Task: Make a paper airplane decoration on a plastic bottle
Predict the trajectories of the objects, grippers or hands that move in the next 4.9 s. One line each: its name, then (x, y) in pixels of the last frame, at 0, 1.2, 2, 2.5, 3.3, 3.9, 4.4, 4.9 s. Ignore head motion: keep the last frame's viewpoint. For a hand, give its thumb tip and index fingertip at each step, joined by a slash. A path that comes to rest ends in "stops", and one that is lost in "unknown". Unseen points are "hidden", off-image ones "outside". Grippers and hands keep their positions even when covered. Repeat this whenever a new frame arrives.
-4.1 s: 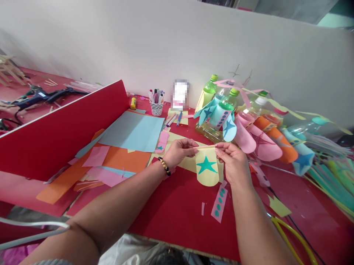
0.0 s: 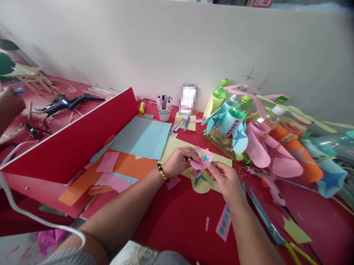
yellow paper wing with green star: (211, 163) (211, 163) (209, 164) (208, 174) (212, 177) stops
yellow paper wing with green star: (200, 180) (200, 180) (200, 180) (200, 180) (192, 187) (201, 191) stops
rounded pink paper strip with stars: (202, 160) (185, 220) stops
large yellow paper sheet: (194, 156) (199, 161) (204, 150) (200, 120) (191, 105) (190, 121) (188, 122) (190, 132)
small pink paper scrap: (173, 182) (173, 182) (173, 182) (173, 182) (173, 182) (169, 182) (207, 186) hidden
left hand: (202, 163)/(201, 164) (185, 151)/(186, 140) (182, 140)/(180, 141) (173, 131)/(167, 132) (167, 127)/(160, 130) (171, 132)/(165, 132) (171, 133)/(165, 133) (173, 135)/(167, 133)
right hand: (208, 165)/(206, 169) (202, 173)/(203, 175) (205, 170)/(205, 172) (209, 169)/(208, 168) (179, 185)/(180, 175) (176, 180)/(172, 178) (214, 187)/(208, 183) (298, 239)/(297, 237)

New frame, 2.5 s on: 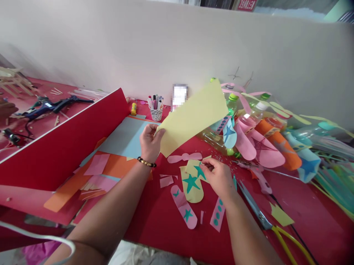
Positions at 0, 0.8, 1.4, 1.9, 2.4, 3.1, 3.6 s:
large yellow paper sheet: (191, 118) (181, 104) (181, 120) (180, 121) (183, 131) (187, 148) (187, 148)
small pink paper scrap: (166, 181) (166, 181) (163, 181) (199, 181) hidden hidden hidden
small yellow paper scrap: (281, 216) (281, 216) (281, 216) (281, 216) (280, 214) (226, 188) (222, 188)
left hand: (165, 130)/(159, 131) (158, 126)/(152, 130) (163, 131)/(158, 132) (163, 132)/(157, 133) (166, 134)/(159, 133) (165, 134)/(160, 128) (166, 134)/(161, 128)
right hand: (201, 165)/(201, 165) (174, 182)/(174, 172) (171, 178)/(166, 177) (206, 181)/(201, 178) (283, 222)/(283, 221) (233, 190)/(230, 193) (224, 186)/(224, 193)

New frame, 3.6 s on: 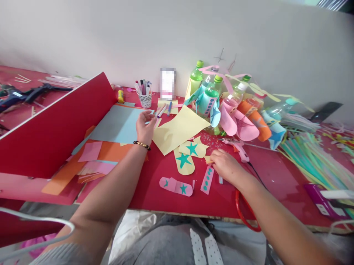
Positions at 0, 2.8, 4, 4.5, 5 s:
yellow paper wing with green star: (192, 149) (192, 149) (196, 149) (186, 135) (187, 134)
yellow paper wing with green star: (184, 160) (184, 160) (187, 163) (195, 145) (195, 145)
pink paper propeller: (181, 138) (181, 138) (181, 138) (176, 127) (166, 141)
large yellow paper sheet: (178, 130) (132, 125) (145, 164) stops
small yellow paper scrap: (209, 159) (202, 142) stops
teal marker pen: (221, 179) (221, 179) (234, 173) (235, 183) (233, 184)
left hand: (156, 118)/(152, 113) (83, 141)/(92, 127) (185, 161)/(190, 148) (175, 141)/(179, 132) (175, 126)/(177, 123)
right hand: (211, 160)/(211, 165) (241, 220)/(237, 209) (223, 186)/(226, 171) (218, 197)/(221, 186) (218, 199)/(221, 186)

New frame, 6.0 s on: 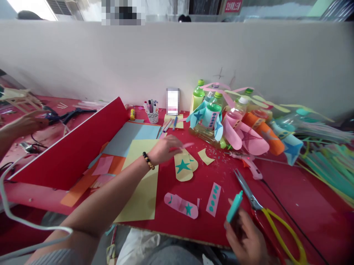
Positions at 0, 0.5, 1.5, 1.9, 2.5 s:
pink paper propeller: (184, 146) (193, 166) stops
left hand: (182, 149)/(182, 148) (202, 155)/(198, 150) (129, 242)/(125, 242) (172, 214)/(166, 199) (210, 193)/(213, 179)

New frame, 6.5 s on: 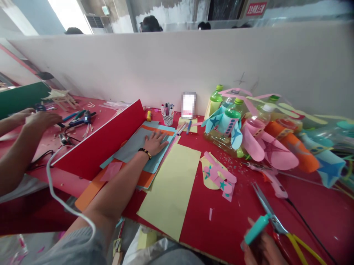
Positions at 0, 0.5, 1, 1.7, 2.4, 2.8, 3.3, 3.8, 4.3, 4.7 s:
teal marker pen: hidden hidden (256, 230) (256, 231) (254, 231) (252, 229) (252, 230) (255, 231) (262, 235) (265, 237)
bare plastic bottle with green cap: (223, 144) (223, 144) (223, 144) (223, 144) (223, 144) (228, 144) (225, 149) (215, 168) (210, 210) (214, 212)
large light blue paper sheet: (143, 147) (141, 150) (142, 151) (144, 152) (149, 155) stops
left hand: (167, 141)/(165, 133) (152, 151)/(148, 142) (152, 151)/(151, 142) (147, 157)/(145, 154) (154, 155)/(151, 147) (218, 148)/(226, 138) (214, 143)/(221, 137) (199, 163)/(208, 151) (191, 208)/(202, 192) (195, 210)/(207, 193)

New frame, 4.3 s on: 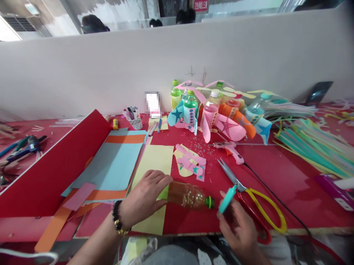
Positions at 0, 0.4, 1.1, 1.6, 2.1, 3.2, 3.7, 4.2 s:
large yellow paper sheet: (152, 173) (152, 173) (152, 173) (152, 173) (152, 173) hidden (152, 173) (153, 183)
teal marker pen: (227, 199) (229, 200) (237, 194) (239, 182) (273, 183) (266, 187) (271, 189) (274, 182)
bare plastic bottle with green cap: (185, 196) (189, 196) (188, 201) (200, 208) (208, 204) (203, 196) stops
scissors with yellow and red handles: (243, 189) (243, 189) (242, 187) (238, 182) (234, 180) stops
left hand: (167, 201)/(174, 183) (171, 202)/(179, 182) (171, 206)/(177, 186) (181, 213)/(189, 193) (183, 215)/(187, 182) unknown
right hand: (220, 215)/(223, 196) (221, 216)/(224, 196) (230, 211)/(230, 192) (230, 196)/(232, 179) (249, 192)/(259, 177) (244, 194)/(253, 193) (256, 192)/(258, 182) (256, 187)/(263, 180)

